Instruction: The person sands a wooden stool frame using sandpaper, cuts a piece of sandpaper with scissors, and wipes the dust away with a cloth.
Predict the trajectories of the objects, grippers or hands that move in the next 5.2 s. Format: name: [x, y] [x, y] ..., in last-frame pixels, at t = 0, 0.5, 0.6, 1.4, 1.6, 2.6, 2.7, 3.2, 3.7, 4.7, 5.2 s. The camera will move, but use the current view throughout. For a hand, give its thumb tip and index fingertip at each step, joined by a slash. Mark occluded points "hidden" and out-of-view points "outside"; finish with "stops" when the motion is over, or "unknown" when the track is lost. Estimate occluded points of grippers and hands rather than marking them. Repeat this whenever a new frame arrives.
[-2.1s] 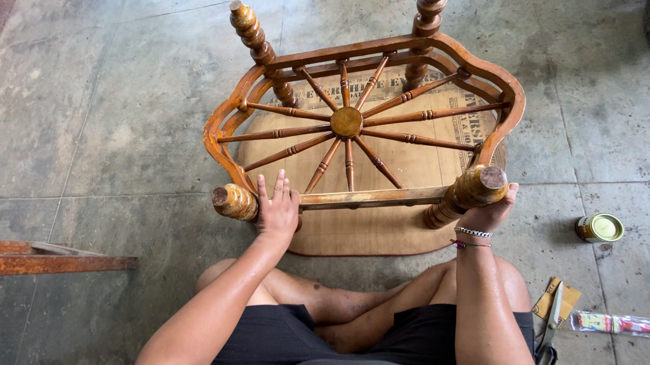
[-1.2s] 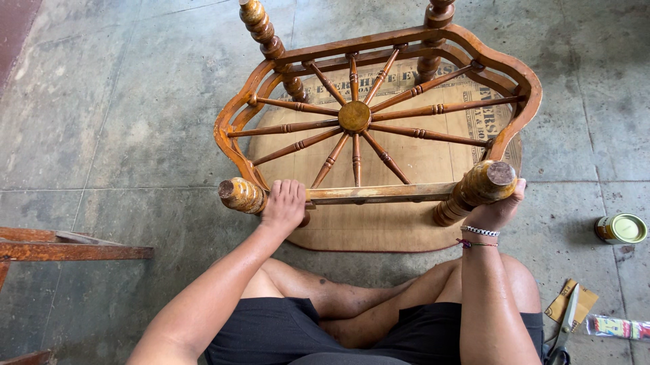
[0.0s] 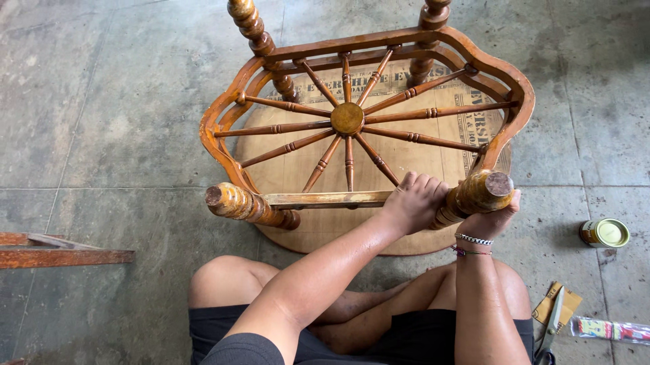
small piece of sandpaper: hidden hidden hidden hidden hidden hidden hidden hidden [339, 240] [337, 259] [326, 244]
left hand: [437, 199]/[439, 187] [421, 197]/[428, 189] [416, 200]/[424, 189] [429, 197]/[436, 191] [437, 198]/[441, 190] [295, 202]/[299, 188] [281, 202]/[279, 189] [289, 201]/[291, 200] [336, 233]/[332, 223] [325, 257]/[324, 252] [318, 248]/[316, 241]
right hand: [521, 193]/[496, 177] [523, 198]/[498, 180] [524, 199]/[498, 182] [517, 197]/[492, 180] [519, 196]/[494, 179] [519, 196]/[495, 186] [519, 197]/[495, 184] [537, 208]/[527, 204] [354, 234]/[350, 227] [347, 257]/[345, 247] [398, 255]/[405, 240]

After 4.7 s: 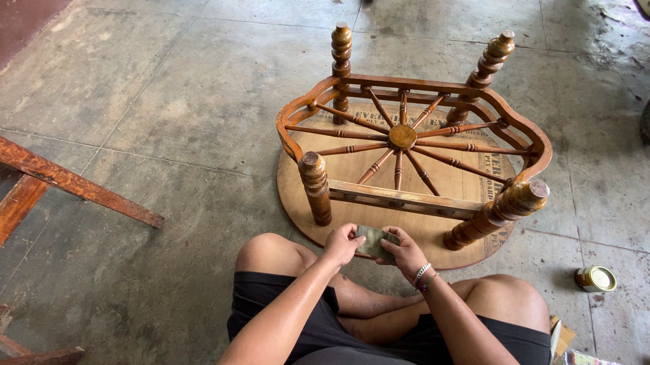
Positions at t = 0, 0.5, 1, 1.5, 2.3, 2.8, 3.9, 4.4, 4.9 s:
small piece of sandpaper: [375, 242] [360, 232] [345, 213] [580, 316] [328, 111] [336, 111] stops
white and pink cloth rag: hidden hidden outside outside [634, 262] [414, 218] [379, 190] [457, 197] [383, 191]
left hand: [365, 238]/[363, 235] [354, 233]/[350, 229] [338, 212]/[337, 204] [560, 309]/[576, 308] [339, 133]/[326, 112] [355, 138]/[328, 117] [352, 130]/[327, 123] stops
right hand: [384, 241]/[383, 234] [440, 236]/[444, 228] outside outside [563, 242]/[591, 247] [461, 210]/[454, 207] [342, 199]/[337, 178] [437, 200]/[453, 188] [369, 201]/[370, 187]

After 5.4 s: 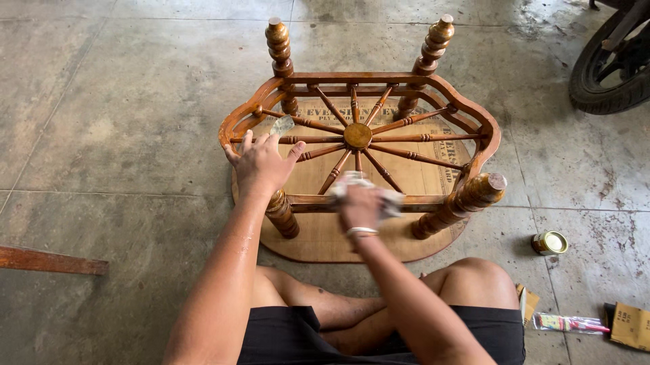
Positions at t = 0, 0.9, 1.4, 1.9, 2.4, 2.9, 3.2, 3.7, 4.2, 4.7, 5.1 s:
white and pink cloth rag: [364, 195] [360, 193] [406, 202] [307, 196] [434, 202] [413, 195] [361, 248] [309, 193] [383, 209] [361, 235] [333, 214]
right hand: [348, 193]/[347, 189] [337, 214]/[346, 189] [399, 213]/[392, 205] [301, 215]/[291, 199] [418, 218]/[440, 205] [404, 216]/[406, 201] [368, 231]/[383, 212] [293, 214]/[288, 194] [359, 227]/[361, 219] [358, 243]/[366, 228] [321, 229]/[344, 211]

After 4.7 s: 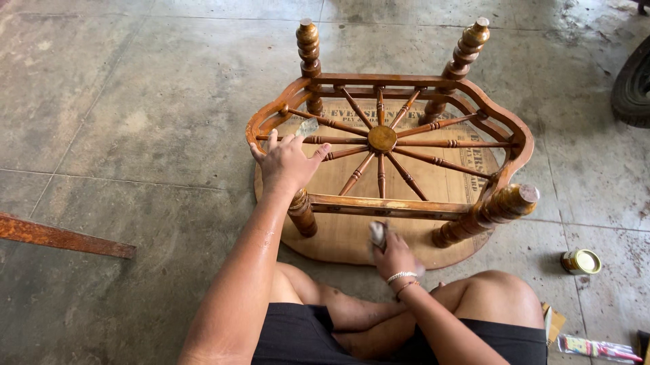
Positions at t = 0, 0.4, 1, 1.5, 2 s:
white and pink cloth rag: [380, 237] [352, 214] [332, 227] [332, 232] [298, 262]
right hand: [377, 245]/[385, 231] [340, 229]/[363, 212] [341, 234]/[350, 216] [333, 252]/[333, 227] [340, 255]/[332, 242]

